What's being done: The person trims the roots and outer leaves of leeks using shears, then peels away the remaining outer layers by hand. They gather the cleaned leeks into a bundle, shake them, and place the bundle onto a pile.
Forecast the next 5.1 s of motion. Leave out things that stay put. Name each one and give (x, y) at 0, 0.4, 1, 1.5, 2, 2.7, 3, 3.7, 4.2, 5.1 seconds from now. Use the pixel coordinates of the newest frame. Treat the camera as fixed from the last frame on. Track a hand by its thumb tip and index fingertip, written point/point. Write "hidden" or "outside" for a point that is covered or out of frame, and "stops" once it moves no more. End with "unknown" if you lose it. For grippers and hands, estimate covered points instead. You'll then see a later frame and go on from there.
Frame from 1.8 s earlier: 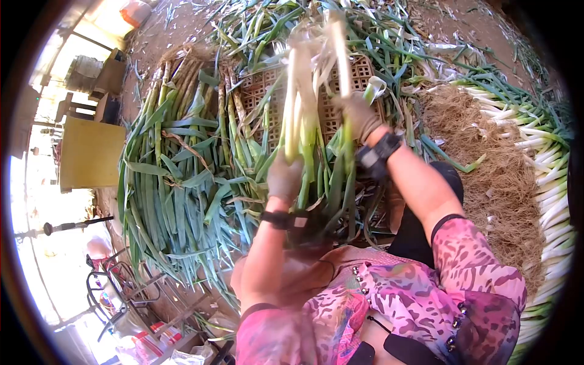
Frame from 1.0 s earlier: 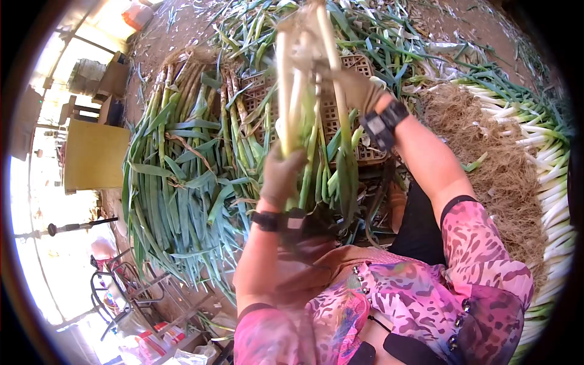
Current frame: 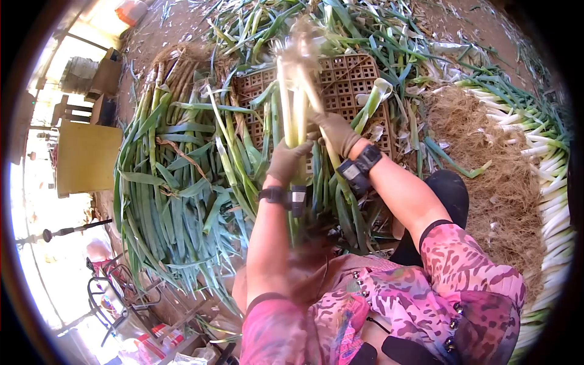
bundle of peeled leeks: (294, 141) (287, 141) (257, 167) (250, 184) (278, 189) (288, 188) (261, 201) (270, 212) (224, 205) (165, 210)
stripped outer leek leaves: hidden hidden hidden hidden (323, 144) (338, 138) (335, 57) (345, 66) (341, 132) hidden
left hand: (312, 142)/(307, 137) (306, 147)/(302, 142) (269, 161)/(275, 162) (265, 191)/(267, 182) (296, 220)/(301, 201) (306, 205)/(299, 190) (282, 223)/(284, 214) (285, 243)/(294, 224) (239, 215)/(247, 203) (166, 199)/(166, 192)
right hand: (309, 107)/(308, 120) (300, 122)/(294, 111) (306, 155)/(304, 143) (280, 187)/(279, 138) (270, 36)/(265, 21) (269, 80)/(273, 68) outside outside (347, 129)/(343, 119) (222, 196)/(214, 172)

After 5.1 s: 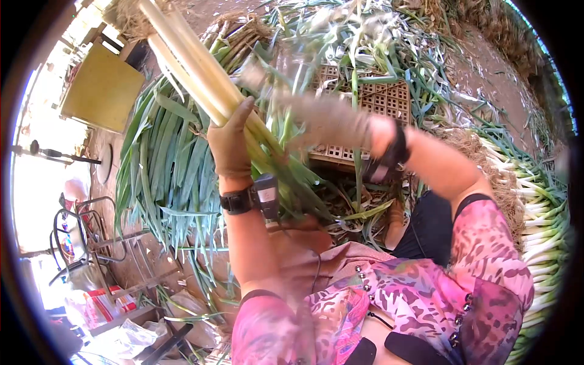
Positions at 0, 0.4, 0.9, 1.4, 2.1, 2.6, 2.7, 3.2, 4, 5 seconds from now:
bundle of peeled leeks: (235, 114) (228, 127) (216, 128) (232, 122) (307, 120) (317, 122) (309, 122) (329, 123) (251, 117) (310, 122)
thin peeled leek: hidden hidden (278, 125) (281, 106) (344, 108) (359, 105) (345, 104) hidden hidden hidden
left hand: (249, 102)/(244, 100) (230, 109)/(229, 107) (222, 116)/(222, 117) (247, 113)/(246, 115) (322, 132)/(319, 126) (333, 137)/(328, 131) (327, 135)/(322, 129) (334, 131)/(318, 128) (271, 117)/(260, 116) (337, 134)/(333, 126)
right hand: (297, 124)/(295, 103) (307, 175)/(320, 172) (371, 95)/(372, 84) (281, 118)/(291, 116) (334, 145)/(331, 128) (372, 32)/(383, 35) (401, 10)/(406, 16) (333, 41)/(336, 33) (286, 107)/(305, 104) (330, 77)/(315, 74)

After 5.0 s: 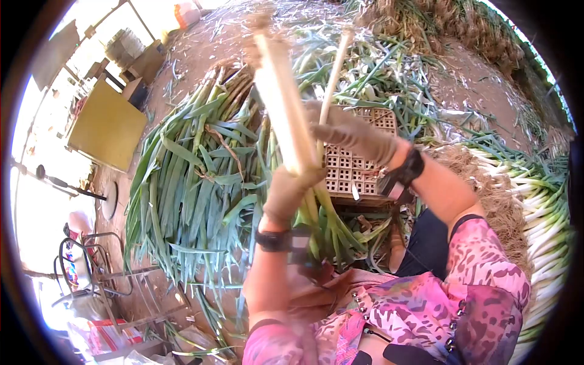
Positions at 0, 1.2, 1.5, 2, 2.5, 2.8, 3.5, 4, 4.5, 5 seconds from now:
bundle of peeled leeks: (301, 162) outside hidden (454, 99) (533, 230) hidden hidden hidden hidden hidden
metal shears-like tool with hose: hidden hidden hidden hidden hidden hidden hidden hidden (461, 185) (380, 136)
right hand: (311, 125)/(300, 122) (411, 214)/(409, 198) (452, 203)/(453, 193) (496, 246)/(504, 238) (528, 234)/(533, 227) unknown

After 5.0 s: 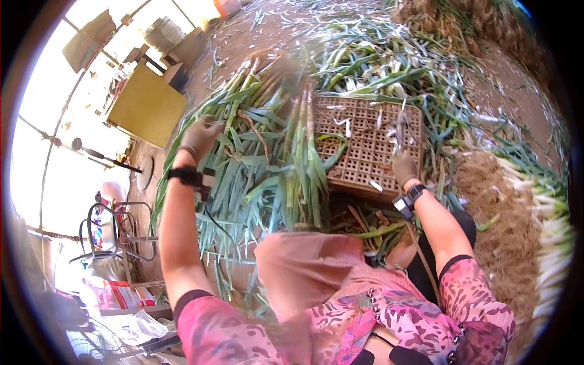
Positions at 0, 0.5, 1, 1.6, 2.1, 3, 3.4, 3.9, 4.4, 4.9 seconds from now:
metal shears-like tool with hose: (401, 132) (390, 133) (390, 133) (390, 133) (390, 133) (406, 154) (413, 178) (395, 206) (391, 192) (394, 201)
armful of unpeeled leeks: (239, 146) (238, 136) (240, 126) (241, 132) (261, 140) (316, 168) (328, 197) (273, 173) stops
left hand: (224, 126)/(218, 121) (201, 100)/(192, 104) (206, 99)/(196, 104) (210, 113)/(214, 110) (255, 110)/(253, 107) (313, 154)/(302, 147) (352, 186)/(337, 171) (405, 237)/(404, 238) (396, 244)/(392, 238) (292, 151)/(289, 150)
right hand: (395, 156)/(402, 154) (294, 125)/(291, 124) (266, 116)/(269, 127) (262, 118)/(267, 127) (291, 127)/(283, 127) (411, 195)/(412, 184) (398, 252)/(394, 256) (427, 272)/(428, 256) (382, 210)/(382, 205) (387, 221)/(394, 205)

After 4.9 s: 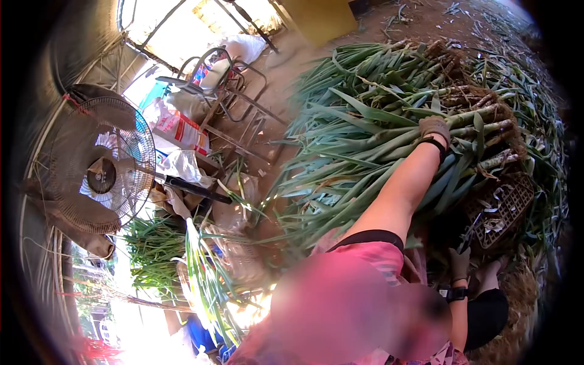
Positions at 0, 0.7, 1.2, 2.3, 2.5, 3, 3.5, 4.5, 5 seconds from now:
metal shears-like tool with hose: (465, 241) (464, 235) hidden hidden hidden (466, 243) (449, 276) (436, 287) (459, 257)
single leek with roots: (429, 130) (375, 130) (381, 214) (394, 204) (399, 206) (450, 198) (451, 236) (444, 242) (445, 249)
left hand: (443, 125)/(440, 122) (425, 163)/(420, 152) (402, 238)/(398, 215) (437, 199)/(432, 183) (443, 200)/(438, 186) (462, 216)/(456, 195) (453, 240)/(448, 236) (449, 243)/(452, 223) (448, 265)/(442, 263)
right hand: (451, 249)/(465, 243) (450, 245)/(461, 242) (455, 238)/(455, 232) (457, 239)/(457, 236) (457, 242)/(456, 239) (454, 259)/(466, 255) (436, 303)/(448, 290) (425, 310)/(435, 305) (448, 280)/(457, 277)

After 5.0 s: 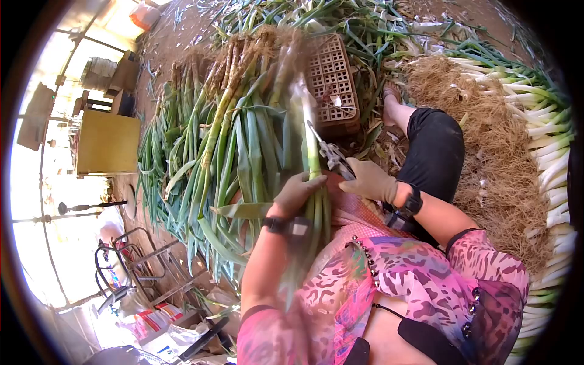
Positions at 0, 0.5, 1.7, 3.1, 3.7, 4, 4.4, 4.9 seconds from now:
metal shears-like tool with hose: (333, 157) (320, 115) (349, 125) (344, 160) (347, 171) (349, 175) (346, 147) (337, 128)
single leek with roots: hidden (209, 155) (210, 154) (304, 146) (310, 145) (308, 142) (310, 145) (315, 157)
left hand: (326, 178)/(326, 181) (321, 180)/(329, 190) (210, 161)/(201, 155) (305, 146)/(302, 150) (315, 148)/(312, 141) (314, 147)/(306, 130) (314, 145)/(308, 134) (320, 166)/(318, 156)
right hand: (342, 183)/(349, 168) (324, 137)/(334, 132) (346, 143)/(358, 140) (349, 189)/(356, 179) (357, 193)/(366, 182) (361, 206)/(364, 186) (349, 178)/(359, 169) (338, 143)/(347, 141)

